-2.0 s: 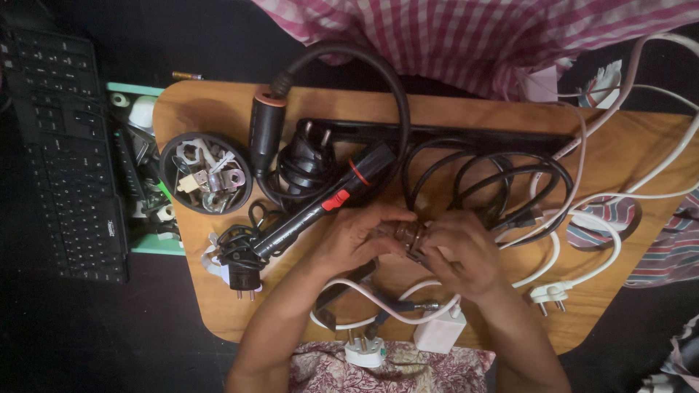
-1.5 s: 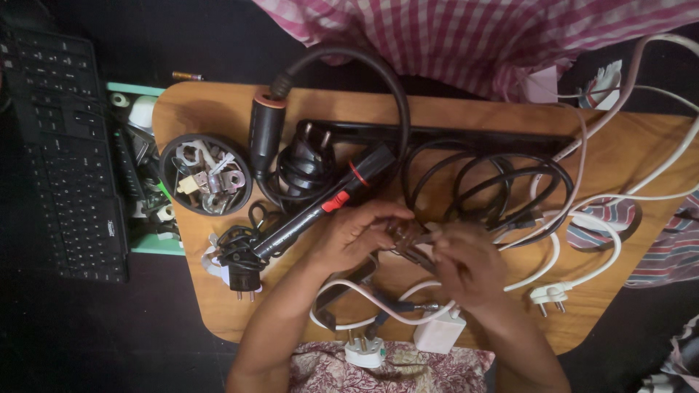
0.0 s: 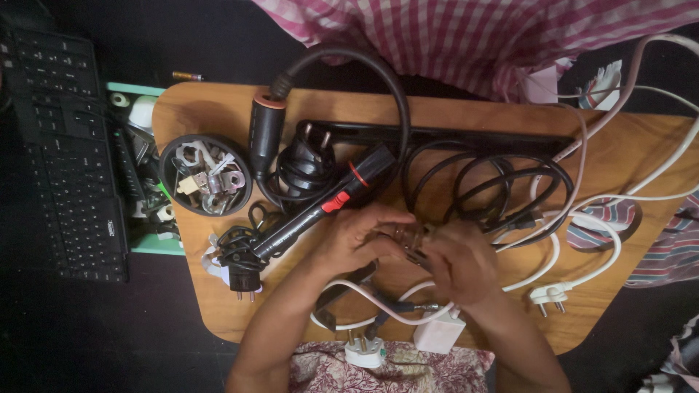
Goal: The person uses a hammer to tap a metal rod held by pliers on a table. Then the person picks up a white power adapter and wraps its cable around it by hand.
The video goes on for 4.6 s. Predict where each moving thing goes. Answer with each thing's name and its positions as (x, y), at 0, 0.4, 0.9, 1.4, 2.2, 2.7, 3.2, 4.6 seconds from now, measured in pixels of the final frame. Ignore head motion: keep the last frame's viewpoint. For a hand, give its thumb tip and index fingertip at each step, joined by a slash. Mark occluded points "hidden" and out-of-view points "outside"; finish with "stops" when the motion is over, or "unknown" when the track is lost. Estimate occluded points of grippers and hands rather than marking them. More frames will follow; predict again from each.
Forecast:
small round brown metal fitting: (404, 234) (405, 243) (410, 257) (416, 249) (387, 233) (230, 265) (201, 220) (229, 217)
dark-handled metal pliers: (416, 257) (419, 266) (422, 269) (421, 269) (403, 243) (395, 233) stops
left hand: (402, 249)/(410, 217) (401, 264)/(406, 224) (401, 278)/(408, 241) (411, 274)/(408, 239) (397, 234)/(384, 224) (231, 277)/(232, 259) (207, 224)/(190, 220) (318, 259)/(320, 237)
right hand: (424, 240)/(428, 238) (423, 252)/(432, 245) (429, 256)/(434, 251) (434, 254)/(438, 248) (406, 222)/(404, 205) (410, 213)/(405, 200) stops

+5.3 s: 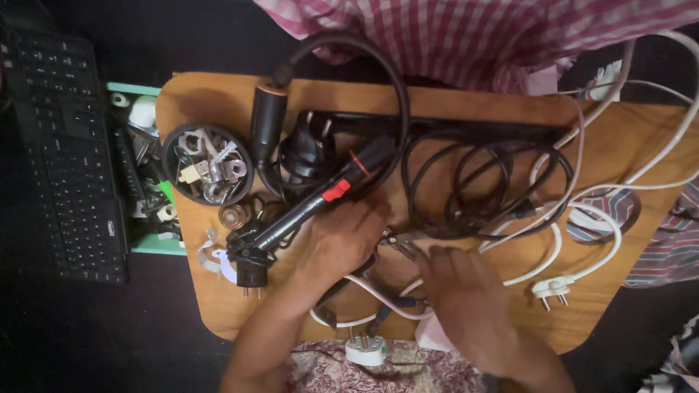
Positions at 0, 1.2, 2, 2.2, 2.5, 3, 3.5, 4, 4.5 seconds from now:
dark-handled metal pliers: (395, 240) (394, 291) (397, 237) (403, 210) (403, 199) (403, 192) (403, 186) stops
left hand: (376, 221)/(385, 214) (394, 332)/(414, 265) (376, 254)/(379, 227) (375, 238)/(374, 213) (390, 230)/(395, 209) (364, 269)/(375, 232) (288, 339)/(296, 317) (173, 199)/(158, 188) (160, 203)/(155, 186)
right hand: (428, 278)/(430, 252) (403, 307)/(405, 295) (441, 260)/(446, 263) (454, 251)/(464, 262) (414, 244)/(430, 222) (390, 239)/(402, 204) (390, 229)/(389, 198) (394, 223)/(392, 196) (397, 222)/(393, 196)

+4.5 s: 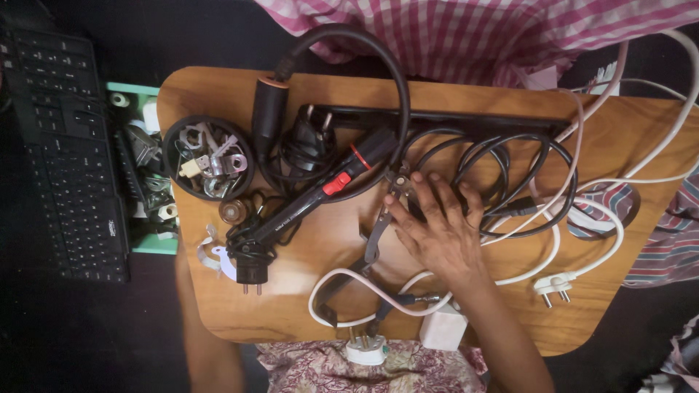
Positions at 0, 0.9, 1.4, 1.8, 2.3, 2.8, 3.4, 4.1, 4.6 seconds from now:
black computer keyboard: (68, 156) (32, 145) (36, 158) stops
long thin metal rod: hidden hidden (91, 202) (91, 202) (61, 234) (237, 325) (450, 267) (465, 258) (494, 279)
blue Y-shaped socket wrench: (391, 299) (391, 299) (391, 299) (391, 299) (391, 299) (391, 299) (391, 299) (372, 307) (368, 366)
left hand: (160, 206)/(155, 189) (97, 198)/(91, 189) (182, 176)/(160, 161) (76, 217)/(77, 222) (56, 238)/(57, 239) (159, 336)/(145, 337) (349, 307)/(334, 270) (370, 325)/(364, 307) (349, 371)/(354, 349)
right hand: (395, 223)/(390, 197) (397, 222)/(391, 196) (397, 222)/(391, 197) (403, 217)/(395, 195) (402, 216)/(399, 192) (416, 278)/(421, 252) (467, 275)/(479, 265) (476, 262)/(476, 254) (490, 284)/(489, 266)

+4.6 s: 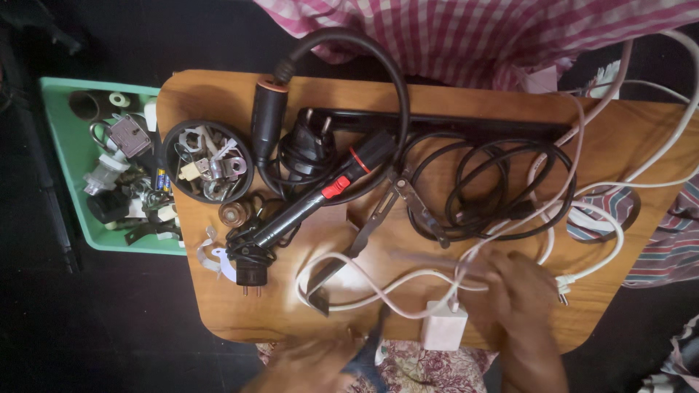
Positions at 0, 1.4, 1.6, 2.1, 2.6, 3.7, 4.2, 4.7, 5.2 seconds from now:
long thin metal rod: (491, 273) (481, 312) (504, 298) (480, 322) (496, 286) (490, 262) (510, 256) (515, 271) (477, 283)
blue Y-shaped socket wrench: (366, 358) (250, 263) (288, 286) (254, 312) (258, 273) (292, 239) (288, 229) (285, 226) (282, 235)
left hand: (348, 365)/(352, 343) (271, 263)/(275, 259) (301, 268)/(295, 266) (285, 268)/(276, 267) (285, 269)/(285, 263) (313, 220)/(310, 224) (311, 210)/(308, 214) (307, 209)/(302, 218) (309, 217)/(304, 222)
right hand: (488, 278)/(487, 260) (482, 316)/(471, 298) (497, 321)/(482, 290) (482, 325)/(467, 299) (493, 302)/(483, 278) (475, 270)/(465, 257) (470, 263)/(489, 233) (456, 288)/(465, 252) (459, 289)/(446, 268)

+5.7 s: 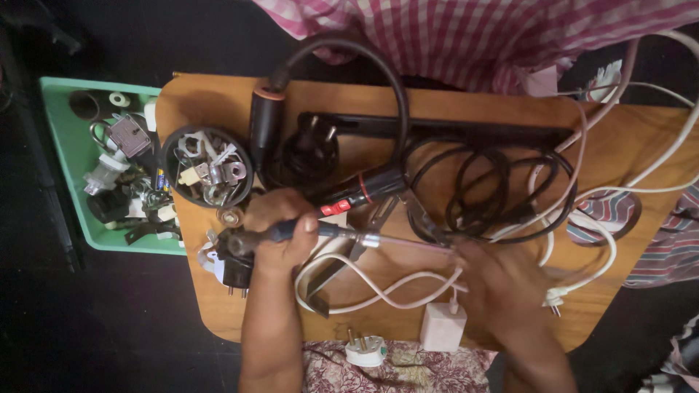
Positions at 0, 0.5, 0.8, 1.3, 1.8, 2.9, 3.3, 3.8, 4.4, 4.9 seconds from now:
long thin metal rod: (481, 260) (518, 287) (508, 267) (519, 293) (474, 277) (481, 275) (465, 275) (509, 244) (551, 284) (551, 268)
blue Y-shaped socket wrench: (288, 229) (286, 226) (290, 225) (284, 224) (283, 226) (236, 201) (263, 204) (330, 227) (334, 234) (341, 226)
left hand: (313, 213)/(309, 220) (312, 209)/(309, 213) (317, 210)/(308, 219) (312, 210)/(307, 215) (314, 213)/(310, 214) (226, 232)/(238, 168) (269, 234)/(264, 170) (342, 276)/(323, 217) (353, 251)/(368, 233) (355, 235)/(363, 225)
right hand: (460, 268)/(461, 247) (470, 277)/(472, 256) (466, 273)/(468, 247) (461, 269)/(462, 254) (455, 274)/(449, 258) (445, 266)/(447, 250) (436, 270)/(436, 252) (464, 231)/(468, 221) (498, 285)/(501, 254) (483, 293)/(496, 256)

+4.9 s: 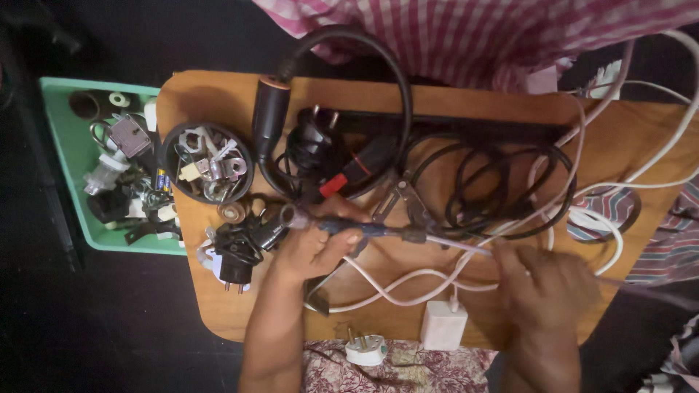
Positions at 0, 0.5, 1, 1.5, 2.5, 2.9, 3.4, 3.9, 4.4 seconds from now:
long thin metal rod: (552, 267) (564, 257) (503, 282) (542, 305) (520, 304) (519, 290) (508, 305) (542, 326) (548, 330)
blue Y-shaped socket wrench: (341, 226) (365, 218) (350, 241) (353, 240) (352, 247) (357, 245) (354, 255) (357, 244) (361, 248)
left hand: (355, 235)/(363, 225) (388, 227)/(381, 214) (369, 239)/(364, 236) (371, 242)/(366, 237) (370, 255)/(368, 248) (376, 249)/(370, 243) (375, 262)/(369, 251) (376, 250)/(369, 245) (377, 255)/(372, 251)
right hand: (483, 292)/(496, 255) (502, 279)/(500, 225) (477, 280)/(467, 260) (485, 288)/(487, 261) (469, 296)/(471, 278) (483, 292)/(481, 270) (478, 315)/(470, 284) (469, 303)/(481, 285) (476, 299)/(482, 284)

